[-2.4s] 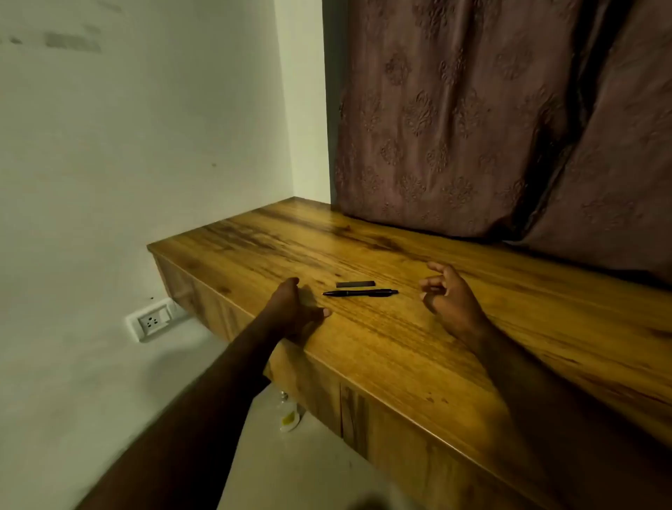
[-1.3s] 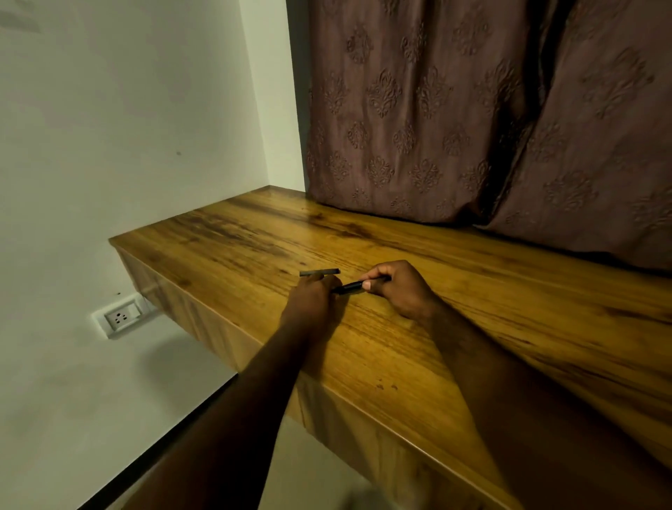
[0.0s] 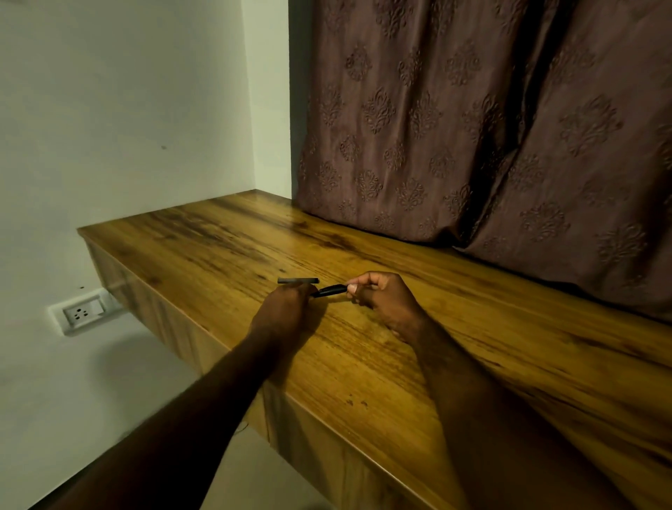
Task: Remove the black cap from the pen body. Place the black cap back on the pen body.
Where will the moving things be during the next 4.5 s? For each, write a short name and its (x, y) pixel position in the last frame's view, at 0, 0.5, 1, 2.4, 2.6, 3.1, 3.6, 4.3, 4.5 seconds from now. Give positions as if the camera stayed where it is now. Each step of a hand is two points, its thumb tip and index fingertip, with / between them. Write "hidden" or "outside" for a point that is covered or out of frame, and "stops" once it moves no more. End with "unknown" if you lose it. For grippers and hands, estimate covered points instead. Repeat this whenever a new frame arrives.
small black pen cap: (350, 287) (355, 281) (377, 288) hidden hidden (370, 294) stops
tiny silver pen cap: hidden (345, 284) (347, 297) (345, 289) (346, 288) (379, 290) (378, 307) stops
left hand: (324, 296)/(321, 287) (322, 295)/(317, 289) (325, 297)/(318, 302) (320, 304)/(316, 288) (321, 302)/(319, 284) (322, 301)/(318, 291) (322, 301)/(321, 308) (322, 301)/(324, 309) (324, 303)/(326, 310)
right hand: (350, 287)/(346, 287) (359, 283)/(354, 281) (374, 290)/(364, 289) (350, 287)/(347, 292) (351, 286)/(348, 291) (382, 288)/(378, 292) (381, 302)/(378, 305) (389, 291)/(384, 291) (356, 301)/(355, 295)

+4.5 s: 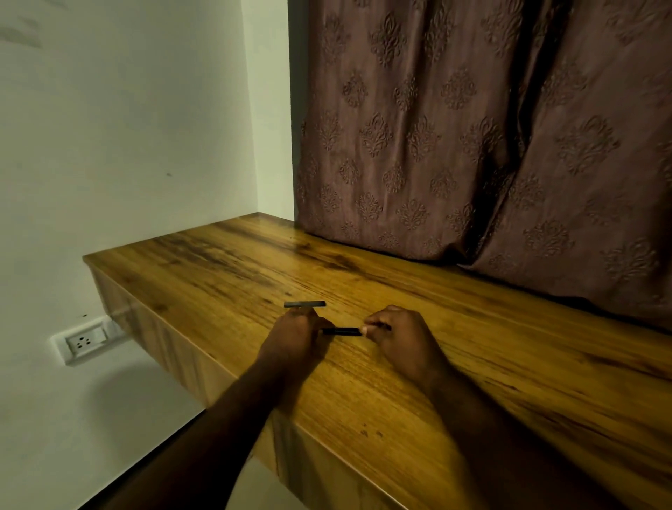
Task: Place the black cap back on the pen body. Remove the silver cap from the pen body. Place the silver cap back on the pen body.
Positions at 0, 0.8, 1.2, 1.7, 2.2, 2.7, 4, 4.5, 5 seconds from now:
slim silvery pencil-lead case: (304, 304) (304, 304) (304, 304) (304, 300) (324, 321) (361, 356) (338, 339) (356, 351) (372, 347)
square black lead-case cap: (322, 303) (322, 303) (322, 303) (319, 296) (342, 315) (375, 359) (391, 374) (391, 380) (391, 380)
left hand: (332, 328)/(334, 334) (323, 326)/(322, 330) (273, 305)/(273, 290) (290, 295)/(288, 301) (301, 328)/(300, 330) (370, 356)/(366, 364) (348, 337)/(344, 346) (368, 346)/(367, 345) (379, 357)/(377, 335)
right hand: (364, 325)/(362, 318) (352, 324)/(346, 313) (407, 299)/(403, 294) (397, 298)/(391, 295) (368, 300)/(367, 323) (369, 344)/(369, 341) (384, 365)/(381, 367) (396, 331)/(390, 342) (378, 328)/(386, 347)

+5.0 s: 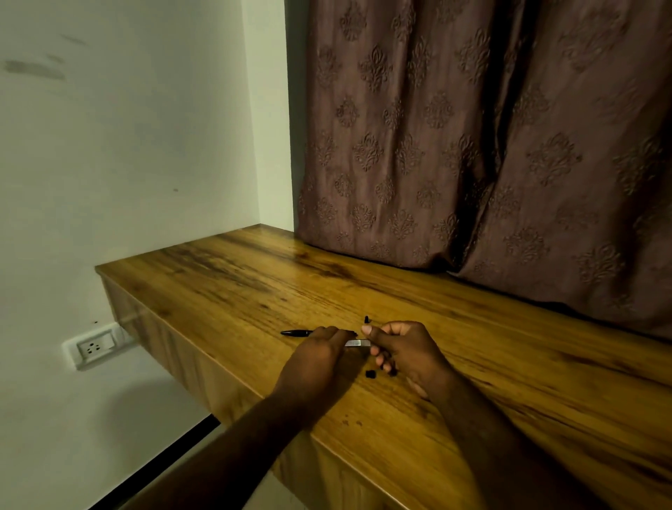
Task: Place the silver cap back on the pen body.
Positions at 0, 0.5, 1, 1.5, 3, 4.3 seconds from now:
slim silvery pencil-lead case: (353, 343) (376, 323) (369, 329) (363, 335) (342, 320) (339, 317)
thin pencil lead: hidden hidden hidden hidden (412, 318) (370, 329)
left hand: (358, 351)/(361, 334) (361, 332)/(370, 330) (353, 338)/(367, 319) (368, 352)/(367, 326) (339, 325)/(339, 316) (341, 323)/(339, 320)
right hand: (362, 328)/(369, 345) (384, 316)/(378, 326) (378, 319)/(375, 332) (390, 304)/(374, 333) (412, 315)/(408, 326) (376, 328)/(385, 340)

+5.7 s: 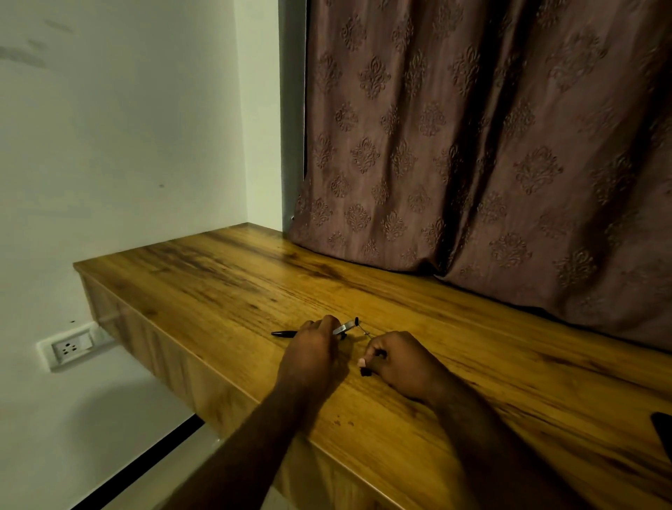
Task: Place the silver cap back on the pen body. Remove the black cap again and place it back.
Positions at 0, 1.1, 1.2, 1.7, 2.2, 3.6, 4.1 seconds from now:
black pen body: (292, 333) (292, 333) (292, 333) (292, 333) (292, 333) (292, 333) (306, 332)
slim silvery pencil-lead case: (341, 329) (349, 336) (349, 336) (347, 337) (341, 337) (285, 313) (285, 313)
square black lead-case cap: (365, 371) (369, 328) (367, 328) (366, 332) (360, 331) (307, 314) (307, 314)
left hand: (344, 334)/(340, 330) (358, 339)/(350, 340) (357, 339)/(349, 340) (356, 338)/(348, 339) (341, 337)/(339, 338) (237, 307)/(244, 322) (307, 342)/(303, 323)
right hand: (357, 359)/(363, 371) (372, 325)/(369, 320) (370, 328)/(367, 323) (369, 332)/(362, 324) (362, 332)/(362, 323) (388, 300)/(381, 336) (393, 312)/(383, 324)

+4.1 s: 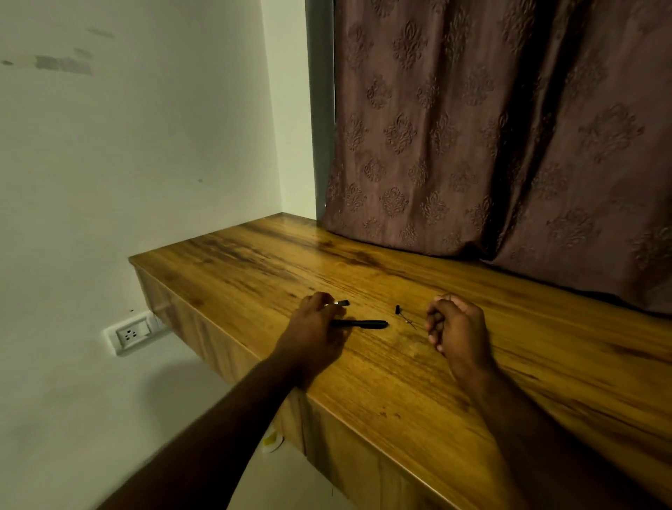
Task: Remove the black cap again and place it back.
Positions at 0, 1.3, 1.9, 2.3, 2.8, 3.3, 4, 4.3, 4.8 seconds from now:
black pen body: (349, 323) (352, 296) (356, 299) (361, 302) (363, 303) (370, 310) (380, 308) stops
thin pencil lead: (405, 319) hidden (379, 309) (377, 309) (387, 307) (397, 305) (397, 304) hidden hidden
left hand: (347, 331)/(342, 312) (356, 305)/(357, 291) (353, 306)/(364, 288) (355, 312)/(365, 292) (367, 309)/(364, 287) (373, 320)/(371, 310) (380, 322)/(382, 306) stops
right hand: (438, 300)/(427, 313) (417, 303)/(416, 309) (385, 312)/(387, 315) (383, 314)/(386, 318) (405, 302)/(404, 308) (404, 303)/(404, 300) (402, 304)/(398, 302) (398, 310)/(393, 307) (397, 310)/(387, 310)

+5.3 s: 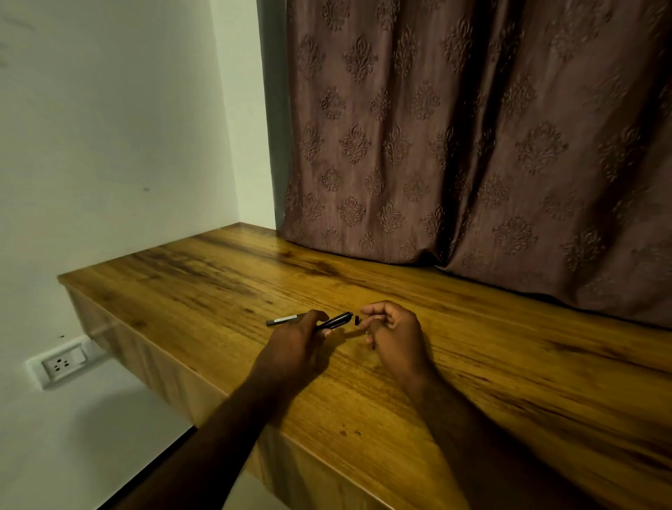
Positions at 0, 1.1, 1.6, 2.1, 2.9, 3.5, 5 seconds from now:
tiny silver pen cap: hidden (371, 330) (377, 315) (354, 319) (355, 323) (355, 321) (345, 311)
right hand: (373, 323)/(360, 313) (369, 330)/(365, 329) (380, 314)/(375, 311) (358, 318)/(353, 315) (358, 316)/(353, 325) (359, 318)/(354, 321) (360, 311)/(362, 322)

